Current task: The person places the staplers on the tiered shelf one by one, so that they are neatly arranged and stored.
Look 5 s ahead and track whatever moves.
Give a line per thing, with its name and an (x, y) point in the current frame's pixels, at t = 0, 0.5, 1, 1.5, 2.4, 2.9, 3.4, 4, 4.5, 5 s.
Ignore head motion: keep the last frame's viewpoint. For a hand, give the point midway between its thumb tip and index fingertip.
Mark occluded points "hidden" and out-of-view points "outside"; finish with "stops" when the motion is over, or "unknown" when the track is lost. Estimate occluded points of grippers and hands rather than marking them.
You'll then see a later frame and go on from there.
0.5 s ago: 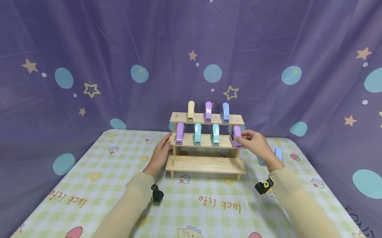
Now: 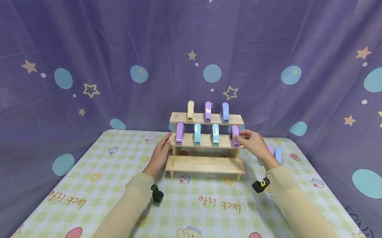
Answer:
right hand: (232, 136) (231, 134) (232, 134) (245, 137) (275, 150) (276, 155) (274, 156) (274, 156) (277, 155) (280, 154)

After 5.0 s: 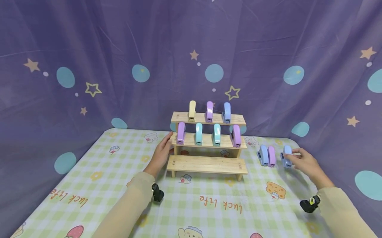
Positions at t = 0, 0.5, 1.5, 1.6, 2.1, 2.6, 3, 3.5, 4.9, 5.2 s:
blue mini stapler: (286, 156) (279, 155) (246, 160) (242, 161) (217, 163) (200, 162) (192, 160) (189, 158) stops
right hand: (282, 154) (273, 153) (242, 158) (238, 159) (214, 163) (197, 162) (188, 160) (184, 157) stops

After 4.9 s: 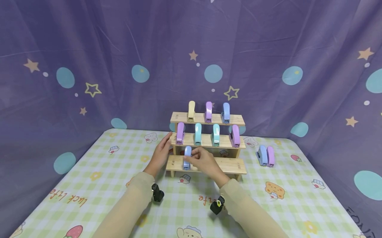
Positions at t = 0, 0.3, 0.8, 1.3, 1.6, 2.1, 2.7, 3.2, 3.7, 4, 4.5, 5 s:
right hand: (183, 156) (185, 156) (195, 159) (211, 161) (224, 161) (251, 157) (270, 154) (268, 153) (267, 155) (267, 155) (267, 155) (271, 155)

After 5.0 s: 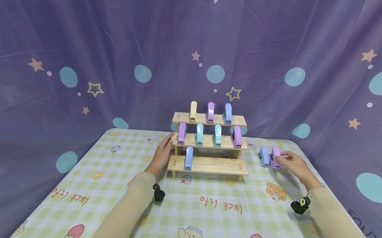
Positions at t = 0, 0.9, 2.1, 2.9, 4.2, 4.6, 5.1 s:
purple mini stapler: (275, 157) (266, 162) (222, 164) (208, 159) stops
right hand: (272, 156) (261, 162) (220, 164) (203, 160) (219, 162) (239, 160) (263, 152)

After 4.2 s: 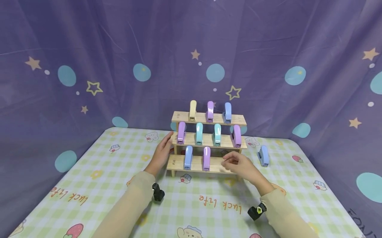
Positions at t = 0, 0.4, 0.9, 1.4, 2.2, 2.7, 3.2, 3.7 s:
blue mini stapler: (264, 155) (264, 155) (264, 155) (263, 155) (263, 159) (260, 162) (253, 164) (236, 162)
right hand: (219, 162) (238, 159) (263, 151) (261, 153) (259, 157) (256, 161) (249, 163) (233, 160)

